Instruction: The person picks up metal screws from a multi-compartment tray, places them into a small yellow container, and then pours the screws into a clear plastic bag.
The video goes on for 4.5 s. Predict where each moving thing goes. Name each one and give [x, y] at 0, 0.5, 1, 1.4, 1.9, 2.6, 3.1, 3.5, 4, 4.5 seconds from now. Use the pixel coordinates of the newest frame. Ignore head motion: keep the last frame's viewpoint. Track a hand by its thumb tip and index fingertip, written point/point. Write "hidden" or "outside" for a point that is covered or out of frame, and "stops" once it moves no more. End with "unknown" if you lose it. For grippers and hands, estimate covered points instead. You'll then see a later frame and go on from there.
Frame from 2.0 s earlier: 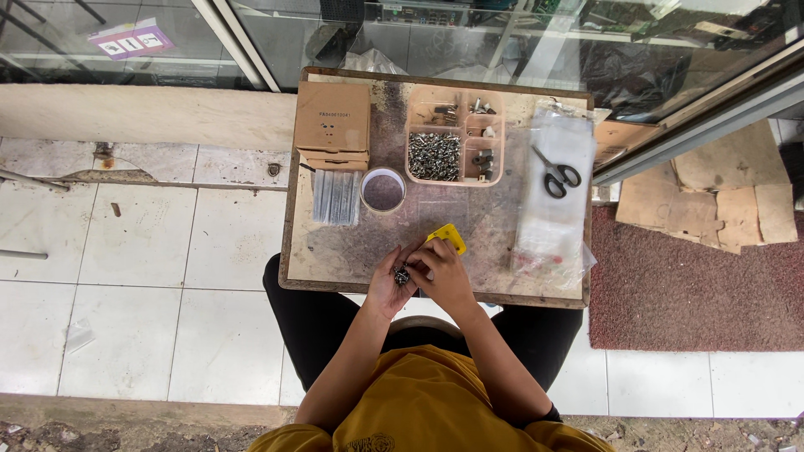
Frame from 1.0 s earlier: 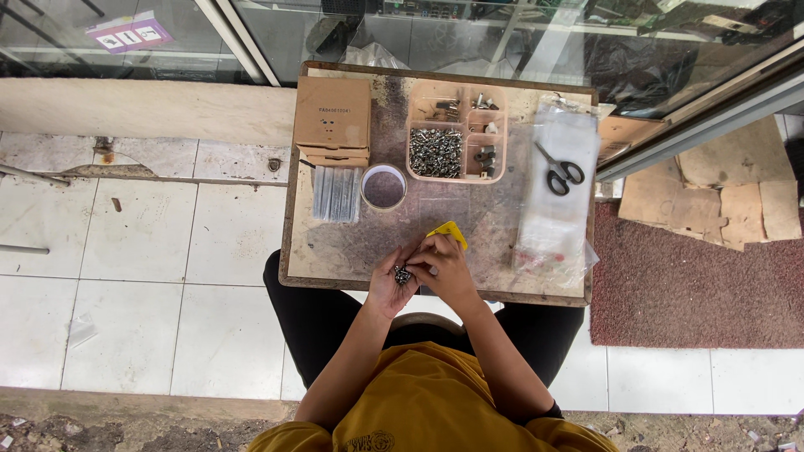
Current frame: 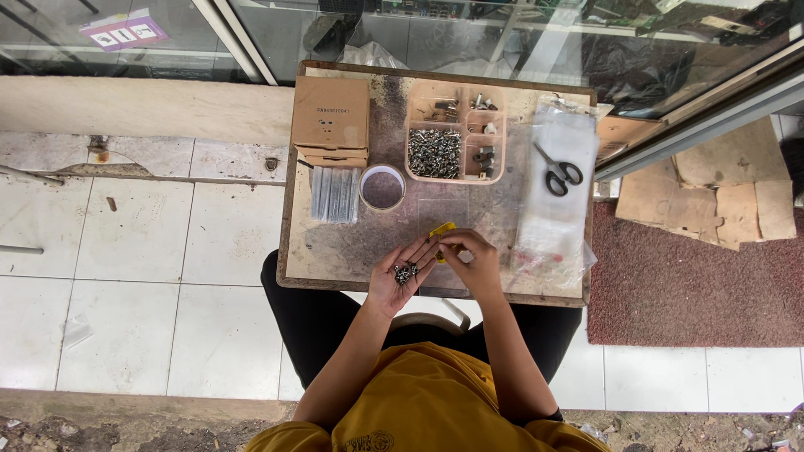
left hand: [399, 248]/[427, 235] [399, 248]/[426, 239] [392, 247]/[417, 228] stops
right hand: [440, 246]/[441, 239] [431, 246]/[425, 243] [432, 257]/[428, 249] [413, 266]/[412, 261] [437, 254]/[436, 244] [411, 265]/[407, 260] [421, 262]/[420, 255] [416, 270]/[411, 261] [420, 265]/[421, 262] [420, 265]/[417, 252]

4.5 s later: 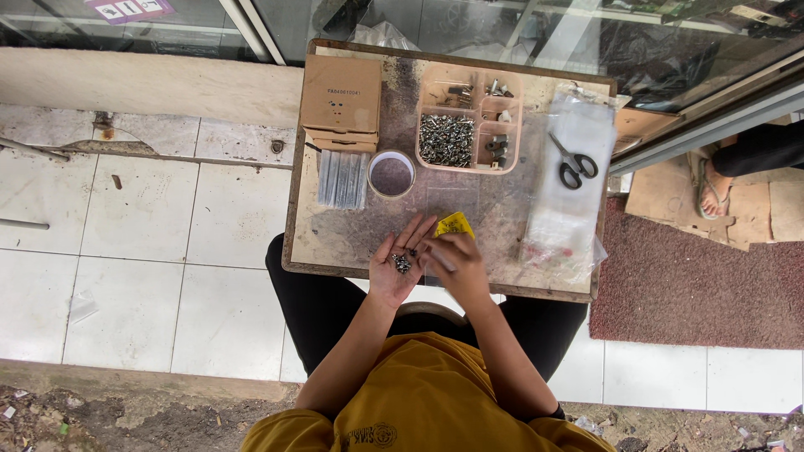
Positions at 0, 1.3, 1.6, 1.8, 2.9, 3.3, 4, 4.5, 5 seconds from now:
right hand: [427, 254]/[425, 241] [413, 257]/[410, 256] [412, 257]/[412, 254] [411, 258]/[409, 253] [407, 259]/[404, 254] [419, 252]/[419, 242] [405, 263]/[403, 258] [414, 258]/[414, 250] [419, 254]/[421, 246]

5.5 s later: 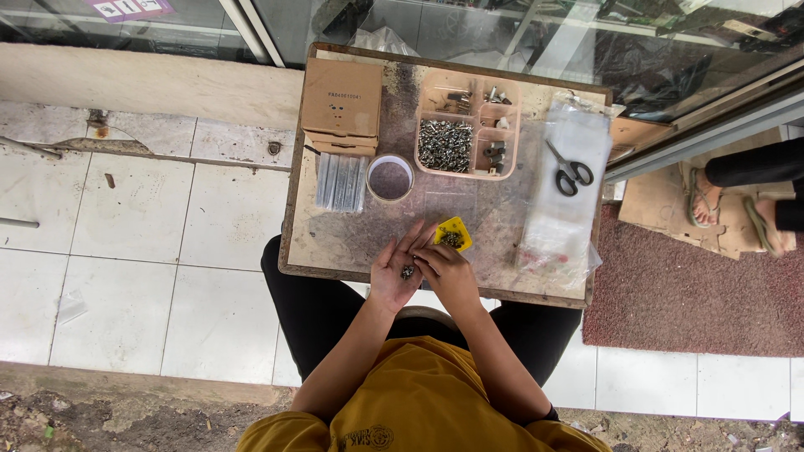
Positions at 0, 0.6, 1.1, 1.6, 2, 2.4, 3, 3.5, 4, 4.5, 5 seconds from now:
handful of metal screws: [407, 270] [402, 270] [401, 273] [403, 273] [403, 273] [404, 271] [403, 270] [404, 271] [405, 274] [452, 242] [452, 242]
left hand: [393, 240]/[422, 221] [385, 236]/[415, 216] [385, 238]/[416, 219] [381, 238]/[415, 217] [385, 240]/[416, 218] [387, 241]/[417, 219] [385, 238]/[417, 218] [386, 236]/[418, 217] [389, 239]/[418, 221] [399, 240]/[409, 220] [382, 242]/[395, 214]
right hand: [419, 259]/[415, 254] [409, 268]/[407, 257] [412, 270]/[417, 267] [412, 272]/[407, 262] [410, 269]/[408, 261] [415, 265]/[410, 255] [434, 250]/[435, 243] [437, 249]/[433, 241] [409, 270]/[410, 265] [455, 241]/[452, 237] [443, 250]/[419, 232]

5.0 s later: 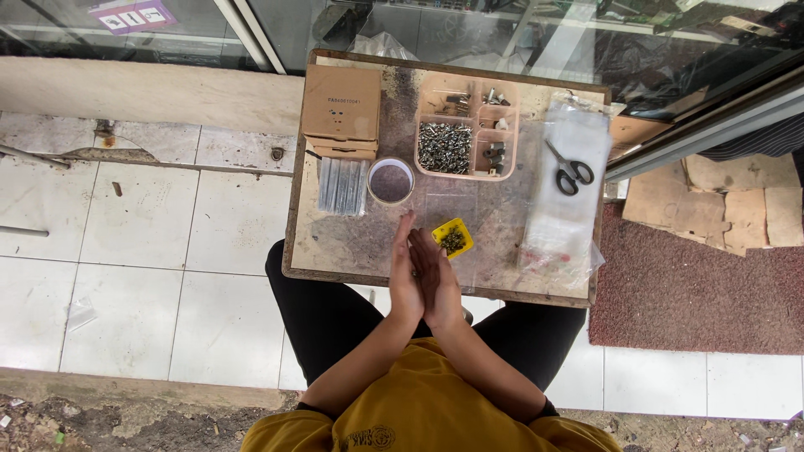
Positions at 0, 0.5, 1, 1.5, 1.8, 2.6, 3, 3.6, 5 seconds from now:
small yellow container: [452, 239] [452, 239] [452, 239] [459, 238] [492, 223] [499, 225] stops
handful of metal screws: [452, 240] [452, 240] [452, 240] [457, 241] [490, 227] stops
clear plastic bag: [448, 216] [448, 216] [448, 216] [448, 216] [448, 216] [455, 231] [461, 234] [453, 235] [457, 225]
left hand: [383, 242]/[395, 215] [375, 272]/[376, 239] [425, 263]/[431, 248] [440, 269]/[437, 241] [441, 258]/[435, 230] [448, 274]/[446, 258] [441, 266]/[442, 266] [431, 263]/[429, 273] [438, 269]/[451, 260]
right hand: [443, 250]/[420, 232] [396, 260]/[414, 277] [441, 156]/[433, 131] [456, 256]/[451, 213] [482, 231]/[503, 200] [452, 263]/[450, 257] [446, 275]/[449, 261] [450, 275]/[452, 273] [470, 270]/[457, 241]

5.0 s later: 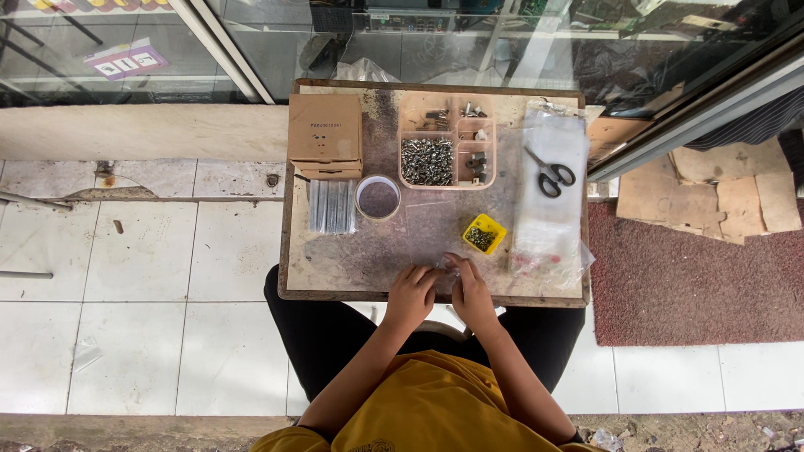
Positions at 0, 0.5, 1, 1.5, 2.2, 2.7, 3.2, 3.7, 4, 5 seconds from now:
small yellow container: [484, 234] [481, 232] [491, 245] [442, 298] [450, 285] [460, 275] [463, 244] [456, 229] [467, 233] [464, 225]
handful of metal screws: [480, 237] [474, 235] [486, 247] [440, 300] [450, 287] [459, 276] [455, 241] [452, 226] [460, 230] [453, 224]
left hand: [430, 283]/[442, 272] [432, 271]/[438, 254] [438, 267]/[436, 252] [441, 265]/[440, 260] [434, 266]/[444, 253] [437, 270]/[447, 254] [437, 251]/[446, 232] [430, 234]/[437, 216] [433, 233]/[440, 215] [437, 231]/[445, 213]
right hand: [459, 281]/[444, 253] [463, 264]/[459, 244] [480, 260]/[506, 231] [441, 320]/[448, 277] [443, 305]/[462, 266] [450, 289]/[468, 246] [456, 265]/[455, 205] [455, 245]/[451, 186] [468, 247]/[461, 193] [471, 225]/[465, 177]

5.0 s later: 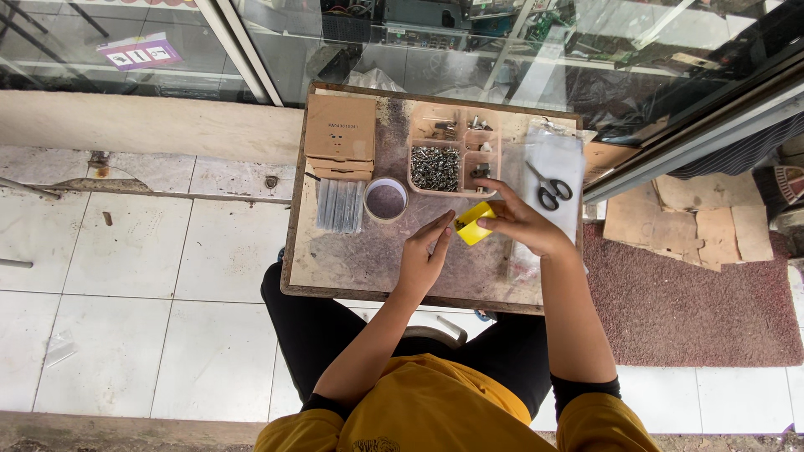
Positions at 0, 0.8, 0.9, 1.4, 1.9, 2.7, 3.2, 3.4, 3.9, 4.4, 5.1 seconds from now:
small yellow container: [475, 223] [475, 236] [475, 233] [472, 225] [471, 222] [504, 213] [536, 220] stops
handful of metal screws: [460, 225] [463, 234] [464, 230] hidden hidden [440, 238] [441, 241] [442, 242] [439, 259] [438, 252] [445, 261]
clear plastic bag: [448, 239] [445, 236] [447, 236] [447, 237] [447, 238] [447, 240] [447, 245] [446, 247] [447, 222] [456, 222] [460, 231]
left hand: [447, 229]/[455, 212] [442, 226]/[450, 209] [445, 227]/[453, 210] [448, 223]/[458, 212] [448, 221]/[458, 211] [431, 233]/[446, 225] [426, 239]/[440, 229] [432, 236]/[447, 226] [430, 251]/[434, 239] [430, 243]/[436, 240] [428, 256]/[431, 251]
right hand: [480, 225]/[476, 179] [486, 249]/[480, 204] [485, 246]/[482, 208] [471, 216]/[469, 202] [463, 203]/[469, 211] [494, 233]/[514, 195] [517, 239]/[554, 205] [440, 271]/[453, 219] [476, 196]/[454, 199] [491, 203]/[472, 199] [482, 208]/[478, 208]

